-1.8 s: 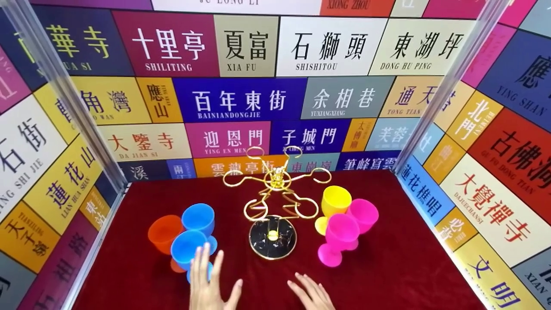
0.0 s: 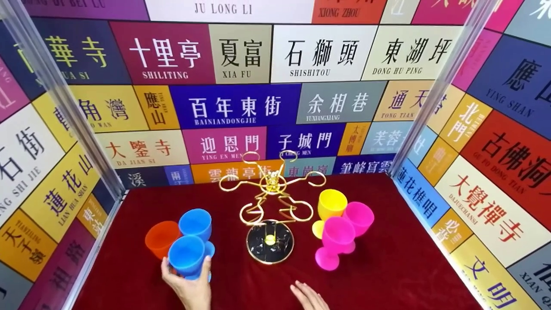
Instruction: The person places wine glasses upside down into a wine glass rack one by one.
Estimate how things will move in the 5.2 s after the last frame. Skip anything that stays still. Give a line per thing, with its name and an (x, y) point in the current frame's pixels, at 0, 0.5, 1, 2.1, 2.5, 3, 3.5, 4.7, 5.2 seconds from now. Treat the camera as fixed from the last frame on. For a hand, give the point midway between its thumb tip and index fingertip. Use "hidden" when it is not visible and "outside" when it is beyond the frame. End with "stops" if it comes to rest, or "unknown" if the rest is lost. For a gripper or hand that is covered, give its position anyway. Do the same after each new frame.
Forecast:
blue plastic goblet: (189, 261) (188, 263) (188, 264) (193, 272) (201, 274) (208, 281) (220, 279) (238, 280) (243, 286)
left hand: (192, 253) (191, 254) (190, 257) (194, 264) (200, 266) (210, 270) (221, 269) (237, 271) (238, 276)

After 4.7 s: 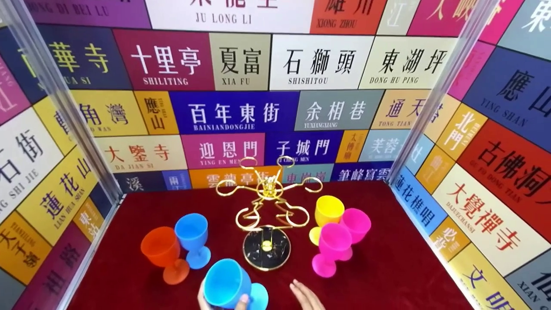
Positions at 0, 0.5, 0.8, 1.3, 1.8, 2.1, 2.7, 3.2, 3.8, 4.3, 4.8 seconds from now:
blue plastic goblet: (233, 287) (238, 293) (240, 295) (246, 297) (251, 298) (253, 298) (254, 298) (254, 299) (256, 298) (259, 296) (262, 294)
left hand: (232, 278) (233, 283) (234, 284) (241, 285) (246, 286) (247, 286) (248, 287) (246, 287) (246, 289) (233, 286) (229, 291)
right hand: (295, 293) (289, 297) (288, 299) (289, 300) (284, 302) (281, 304) (281, 308) (280, 309) (284, 307) (292, 302) (298, 298)

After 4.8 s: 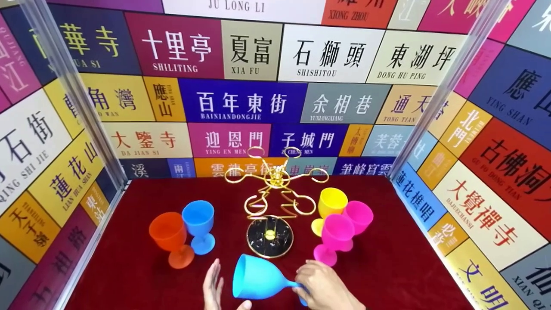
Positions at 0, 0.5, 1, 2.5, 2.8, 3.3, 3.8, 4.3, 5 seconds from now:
blue plastic goblet: (267, 279) (270, 281) (270, 282) (272, 289) (273, 294) (275, 295) (277, 296) (277, 296) (273, 287)
left hand: (236, 274) (243, 276) (250, 279) (273, 280) (274, 282) (278, 285) (284, 290) (282, 292) (277, 287)
right hand: (302, 283) (308, 279) (309, 270) (308, 275) (303, 279) (302, 281) (304, 281) (300, 279) (281, 265)

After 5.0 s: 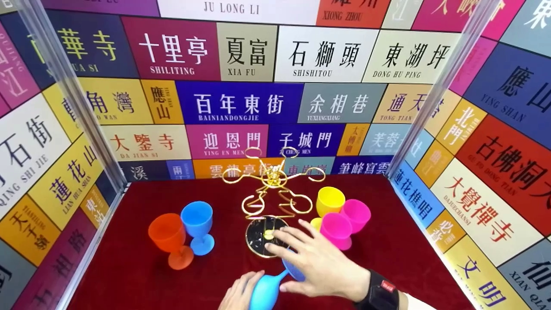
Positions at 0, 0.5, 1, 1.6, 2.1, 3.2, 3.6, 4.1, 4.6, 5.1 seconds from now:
blue plastic goblet: (271, 286) (268, 281) (261, 275) (254, 271) (244, 261) (222, 225) (226, 219) (231, 219) (240, 216) (249, 215)
left hand: (275, 286) (272, 282) (268, 276) (263, 271) (252, 260) (231, 227) (236, 222) (240, 221) (248, 218) (255, 216)
right hand: (278, 263) (286, 258) (297, 257) (300, 264) (301, 272) (300, 277) (300, 278) (304, 283) stops

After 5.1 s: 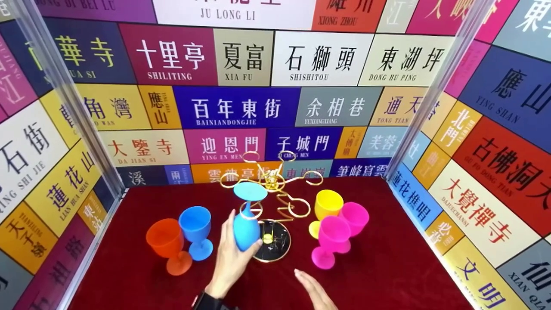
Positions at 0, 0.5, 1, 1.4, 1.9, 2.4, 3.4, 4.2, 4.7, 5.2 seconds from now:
blue plastic goblet: (247, 220) (254, 221) (257, 224) (257, 229) (256, 234) (251, 236) stops
left hand: (253, 220) (260, 221) (263, 227) (266, 231) (265, 237) (261, 238) (253, 239) (256, 278) (257, 284) (257, 285)
right hand: (301, 288) (302, 288) (302, 288) (299, 287) (300, 288) (299, 288) (298, 288) (298, 288) (302, 286) (309, 278)

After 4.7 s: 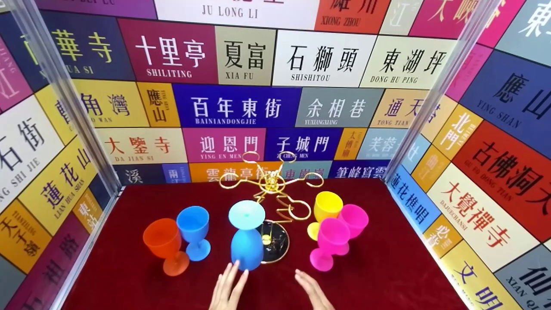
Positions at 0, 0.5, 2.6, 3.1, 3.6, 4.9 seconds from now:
right hand: (301, 289) (309, 282) (347, 238) (342, 237) (340, 234) (336, 230)

